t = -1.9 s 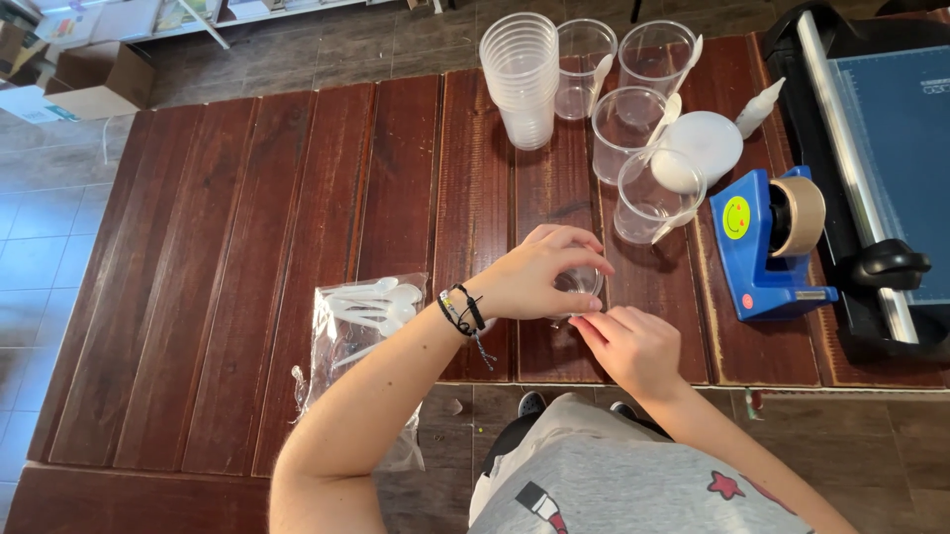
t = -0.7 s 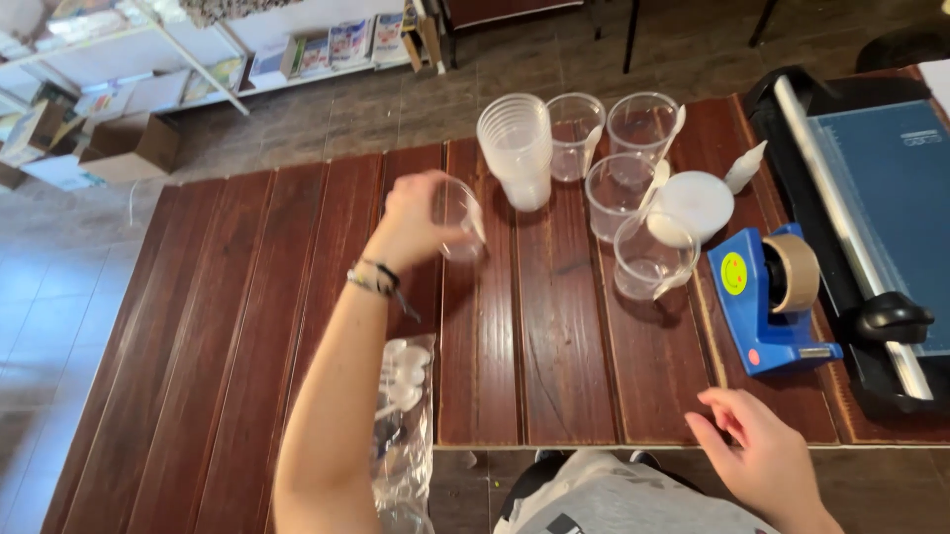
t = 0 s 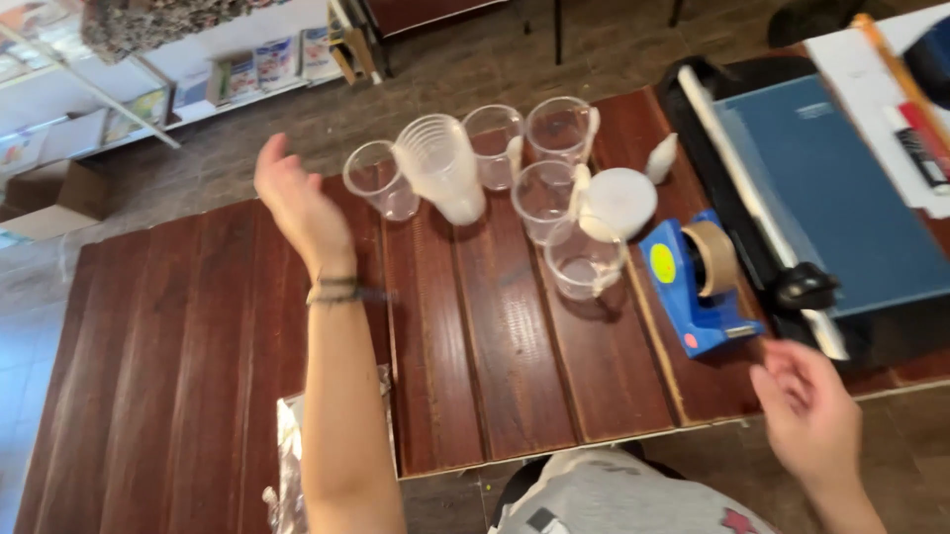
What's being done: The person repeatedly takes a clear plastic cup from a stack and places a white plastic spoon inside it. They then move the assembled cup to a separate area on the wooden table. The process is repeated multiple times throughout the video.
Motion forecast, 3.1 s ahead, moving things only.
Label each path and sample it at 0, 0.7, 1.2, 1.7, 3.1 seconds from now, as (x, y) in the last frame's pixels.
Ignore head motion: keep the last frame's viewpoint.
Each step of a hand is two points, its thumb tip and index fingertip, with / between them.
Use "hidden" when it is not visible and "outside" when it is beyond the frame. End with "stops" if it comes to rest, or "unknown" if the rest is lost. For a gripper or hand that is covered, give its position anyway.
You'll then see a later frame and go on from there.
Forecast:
strip of adhesive tape: hidden hidden (750, 326) (749, 367) (739, 340)
left hand: (285, 170)/(281, 145) (727, 353)/(707, 326) (721, 348)/(702, 324) (731, 349)/(703, 325) (699, 339)/(738, 325)
right hand: (757, 375)/(767, 352) (716, 295)/(722, 318) (745, 332)/(745, 351) (759, 371)/(758, 402) (731, 342)/(745, 391)

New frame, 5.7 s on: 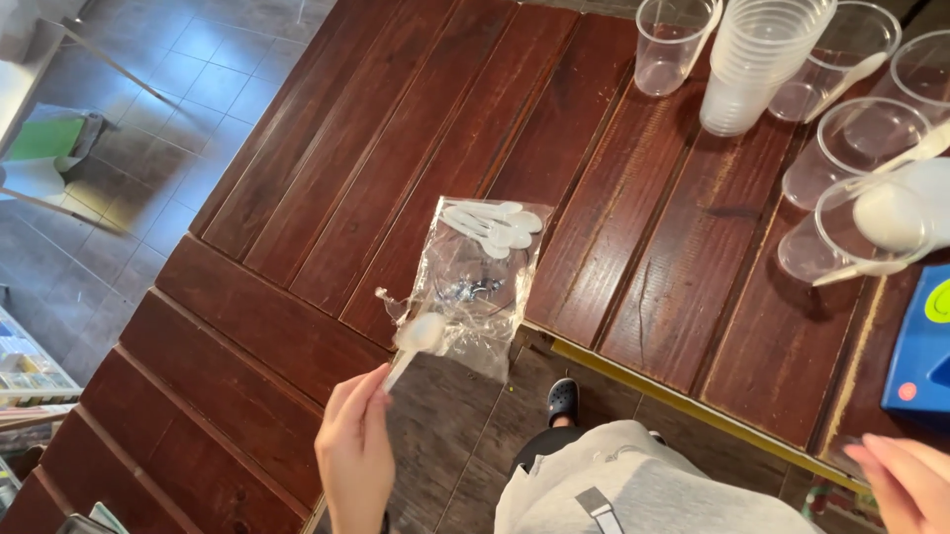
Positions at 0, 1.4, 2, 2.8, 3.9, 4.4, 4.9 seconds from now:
clear plastic cup: hidden hidden hidden outside (708, 280) stops
white plastic spoon: (410, 349) (702, 344) (935, 472) outside (712, 340) hidden hidden
left hand: (375, 393)/(386, 368) (671, 407)/(652, 386) (755, 163)/(757, 134) (766, 9)/outside (737, 327)/(773, 231) (726, 317)/(763, 226) (722, 316)/(755, 234)
right hand: (851, 457)/(870, 434) (678, 382)/(705, 359) (879, 461)/(880, 467) (897, 511)/(900, 517) (696, 322)/(717, 334) (703, 314)/(725, 311) (692, 315)/(706, 325)

